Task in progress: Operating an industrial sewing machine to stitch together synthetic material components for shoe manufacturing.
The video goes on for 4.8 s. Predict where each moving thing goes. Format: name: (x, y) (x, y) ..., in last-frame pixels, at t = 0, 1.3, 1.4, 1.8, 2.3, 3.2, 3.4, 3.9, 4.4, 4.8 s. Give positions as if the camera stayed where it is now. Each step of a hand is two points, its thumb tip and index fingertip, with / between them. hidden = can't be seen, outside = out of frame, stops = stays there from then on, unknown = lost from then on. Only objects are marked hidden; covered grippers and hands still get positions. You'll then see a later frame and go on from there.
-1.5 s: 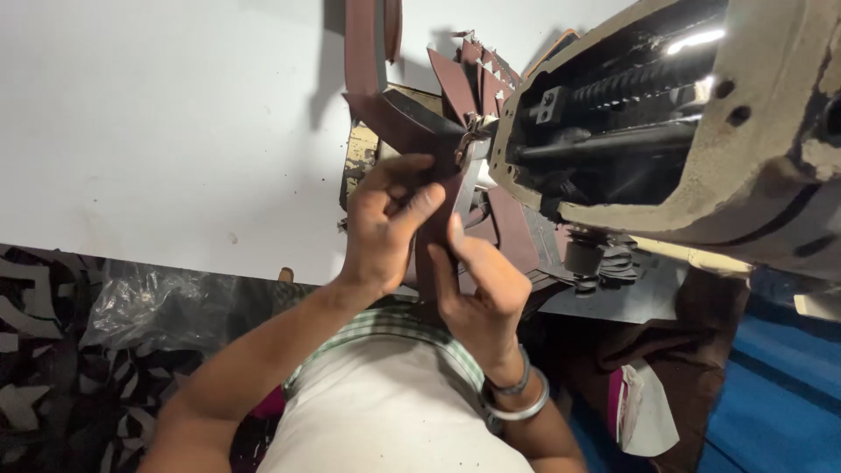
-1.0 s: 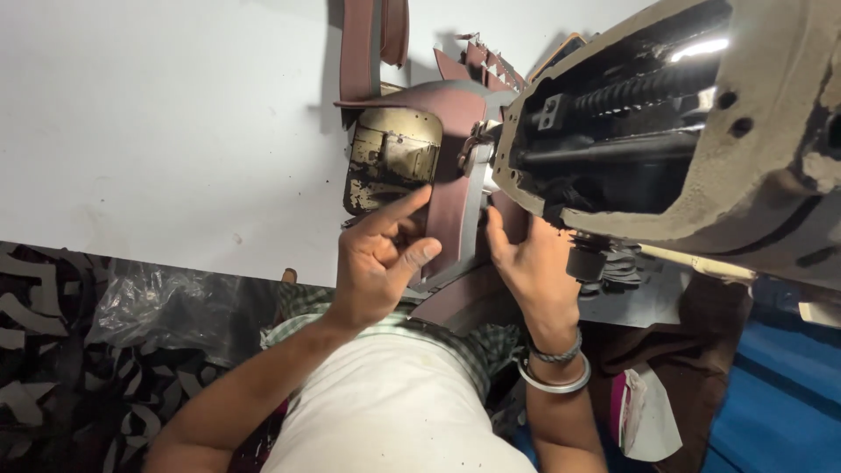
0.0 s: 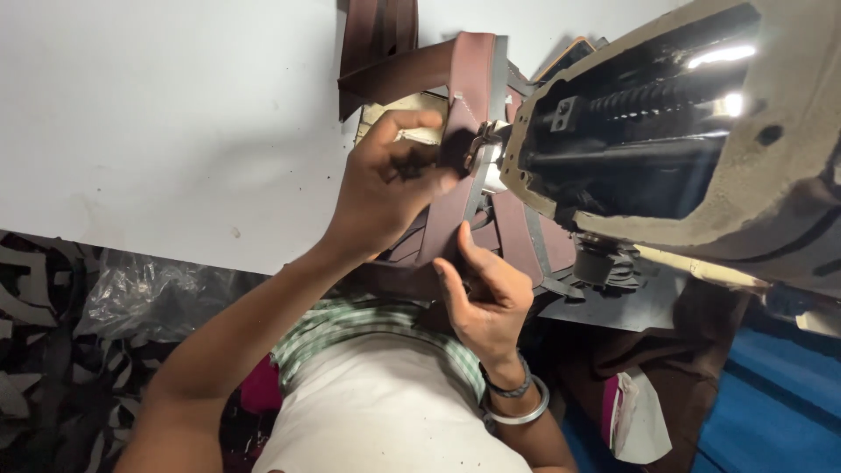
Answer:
maroon V-shaped shoe panel with grey trim: (440, 273) (455, 152) (452, 147) (455, 128) (480, 80) (492, 44) (492, 44) hidden hidden hidden
maroon V-shaped shoe panel with grey trim: hidden hidden hidden hidden (505, 296) (428, 280) (430, 262) (458, 195) (462, 159) (454, 158)
left hand: (451, 178)/(443, 128) (450, 176)/(451, 154) (447, 179)/(446, 158) (436, 271)/(422, 199) (449, 211)/(443, 144) (444, 190)/(449, 155) (436, 233)/(435, 227) (454, 192)/(452, 171) (449, 165)/(449, 145) (442, 202)/(433, 171)
right hand: (439, 263)/(463, 228) (458, 233)/(482, 184) (433, 247)/(470, 194) (466, 266)/(474, 257) (503, 225)/(540, 200) (435, 270)/(457, 231) (439, 273)/(453, 242) (474, 222)/(474, 199) (509, 223)/(491, 170) (444, 247)/(467, 221)

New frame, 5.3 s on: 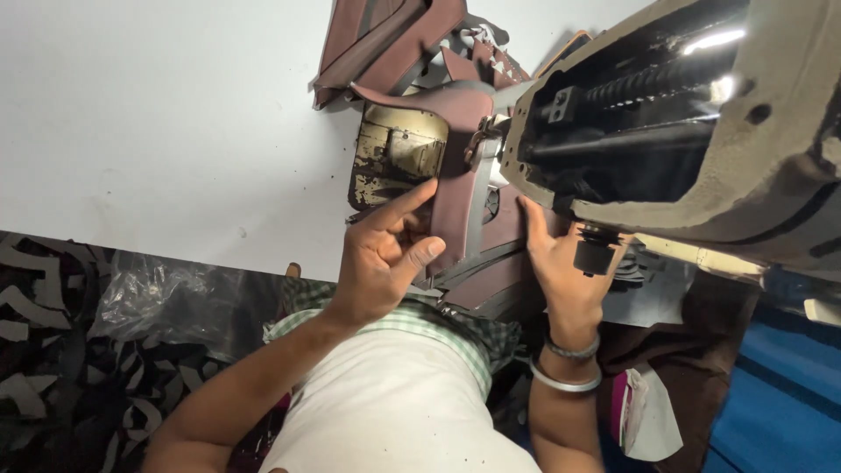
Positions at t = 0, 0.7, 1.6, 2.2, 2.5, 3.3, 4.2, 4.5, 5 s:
maroon V-shaped shoe panel with grey trim: (467, 116) (478, 68) (455, 23) hidden hidden hidden hidden hidden hidden
maroon V-shaped shoe panel with grey trim: (536, 263) (453, 296) (454, 201) (461, 152) (454, 152) (478, 87) (559, 123) (517, 55) (517, 55)
left hand: (437, 245)/(430, 186) (439, 158)/(447, 118) (448, 207)/(461, 135) (454, 157)/(458, 113) (452, 173)/(447, 155) (449, 218)/(447, 158) (490, 225)/(498, 210) (442, 216)/(445, 203) (464, 246)/(465, 234)
right hand: (543, 199)/(584, 195) (451, 256)/(478, 209) (469, 225)/(472, 198) (525, 223)/(495, 162) (437, 244)/(468, 199) (552, 223)/(564, 217) (578, 211)/(587, 203) (578, 222)/(586, 214) (584, 207)/(594, 196)

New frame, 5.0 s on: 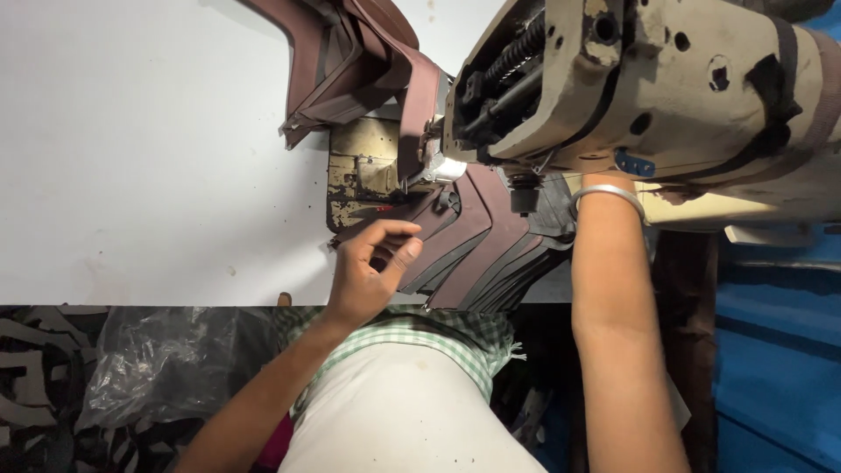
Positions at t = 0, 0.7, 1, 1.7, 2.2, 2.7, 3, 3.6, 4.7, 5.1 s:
maroon V-shaped shoe panel with grey trim: (507, 226) (521, 253) (518, 300) (526, 309) (474, 328) (448, 298) (437, 297) (425, 262) (417, 176) (420, 164)
left hand: (417, 246)/(418, 236) (500, 273)/(514, 236) (506, 315)/(511, 296) (345, 379)/(333, 345) (281, 428)/(252, 380) (438, 234)/(427, 200) (428, 224)/(423, 192) (426, 203)/(424, 180) (422, 192)/(422, 172) (426, 261)/(403, 207)
right hand: (518, 196)/(525, 186) (541, 207)/(547, 194) (506, 266)/(542, 254) (517, 269)/(534, 226) (476, 299)/(491, 250) (445, 262)/(459, 220) (436, 262)/(450, 214) (436, 263)/(445, 230) (454, 219)/(441, 188) (434, 289)/(440, 259)

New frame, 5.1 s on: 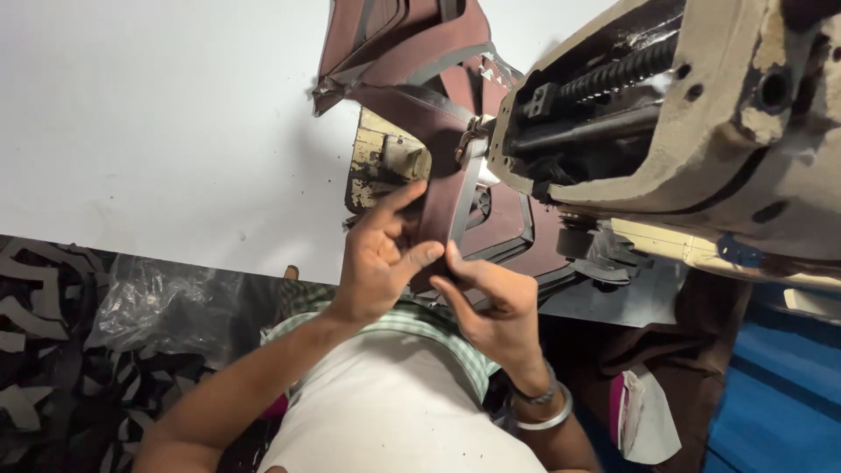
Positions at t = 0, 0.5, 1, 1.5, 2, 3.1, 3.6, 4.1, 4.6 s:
maroon V-shaped shoe panel with grey trim: (448, 138) (465, 85) (472, 65) (473, 35) hidden hidden hidden hidden hidden
maroon V-shaped shoe panel with grey trim: hidden (533, 258) (443, 292) (432, 279) (432, 238) (443, 144) (450, 115) (461, 78) (463, 63)
maroon V-shaped shoe panel with grey trim: hidden hidden hidden hidden hidden hidden hidden (526, 277) (437, 293)
left hand: (436, 247)/(421, 183) (432, 219)/(429, 163) (429, 170)/(434, 124) (447, 165)/(442, 114) (430, 216)/(427, 204) (438, 174)/(434, 147) (427, 257)/(417, 195) (434, 197)/(429, 132) (440, 171)/(436, 111)
right hand: (439, 279)/(451, 247) (548, 194)/(541, 183) (452, 268)/(464, 243) (435, 260)/(457, 223) (447, 252)/(447, 230) (429, 227)/(459, 183) (528, 196)/(558, 191) (522, 222)/(562, 212) (442, 242)/(466, 201)

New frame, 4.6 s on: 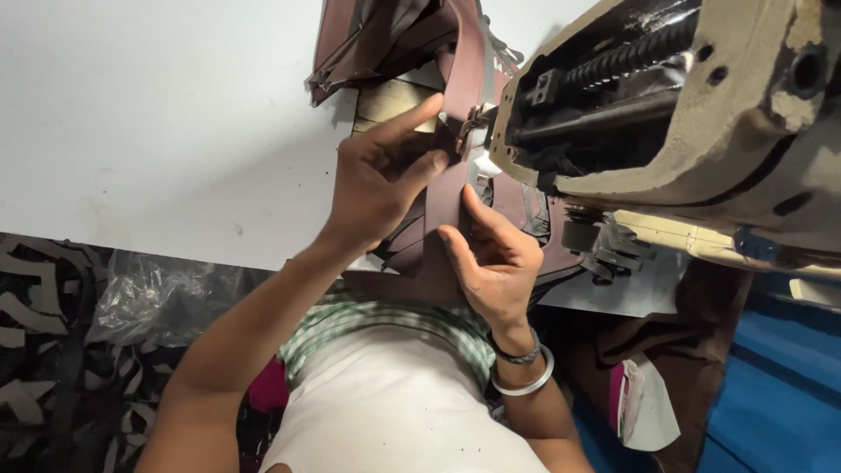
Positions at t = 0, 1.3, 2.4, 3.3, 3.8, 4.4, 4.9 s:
maroon V-shaped shoe panel with grey trim: (440, 282) (451, 129) (457, 97) (467, 57) (468, 18) hidden hidden
maroon V-shaped shoe panel with grey trim: hidden hidden (547, 257) (424, 262) (427, 233) (449, 142) (442, 121)
left hand: (442, 159)/(438, 97) (444, 130)/(449, 113) (429, 235)/(420, 178) (439, 153)/(434, 95) (429, 214)/(422, 198) (450, 138)/(453, 114) (443, 162)/(439, 139)
right hand: (444, 232)/(468, 189) (498, 189)/(479, 149) (544, 196)/(558, 190) (429, 235)/(458, 190) (439, 249)/(442, 226) (481, 188)/(472, 166) (436, 218)/(462, 165)

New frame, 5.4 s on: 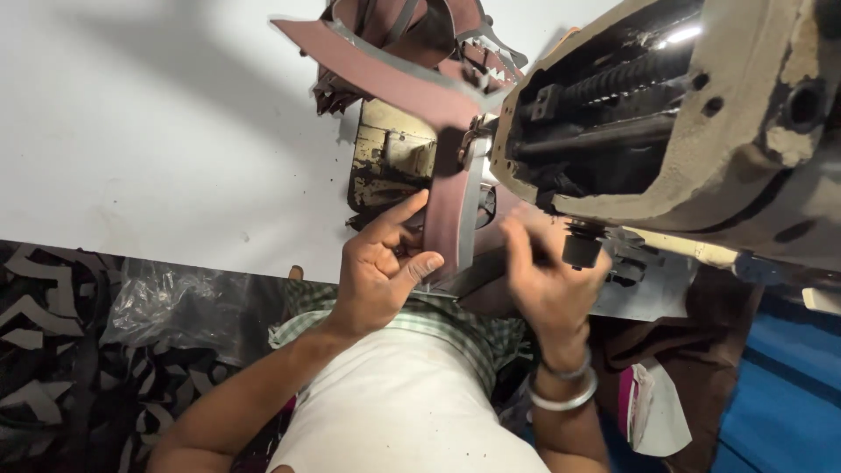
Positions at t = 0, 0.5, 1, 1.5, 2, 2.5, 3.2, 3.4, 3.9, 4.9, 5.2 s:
maroon V-shaped shoe panel with grey trim: (460, 116) (471, 71) (488, 67) (488, 67) hidden hidden hidden hidden hidden hidden hidden
maroon V-shaped shoe panel with grey trim: hidden (558, 280) (467, 269) (433, 285) (436, 234) (451, 159) (441, 151) (443, 146) (467, 86) (501, 59) hidden
maroon V-shaped shoe panel with grey trim: hidden hidden hidden hidden hidden hidden hidden hidden (527, 280) (428, 270) (434, 242)
left hand: (436, 258)/(423, 194) (440, 195)/(438, 131) (446, 227)/(433, 189) (439, 189)/(441, 158) (434, 220)/(433, 212) (453, 144)/(460, 131) (439, 201)/(427, 163) (434, 258)/(420, 195) (430, 237)/(423, 181) (438, 197)/(424, 168) (434, 222)/(431, 213)
right hand: (505, 220)/(527, 224) (553, 215)/(569, 207) (458, 266)/(488, 230) (441, 256)/(462, 213) (457, 246)/(456, 227) (495, 212)/(475, 175) (432, 254)/(451, 222) (468, 246)/(473, 236) (507, 206)/(531, 183) (440, 260)/(458, 228) (455, 254)/(454, 236)

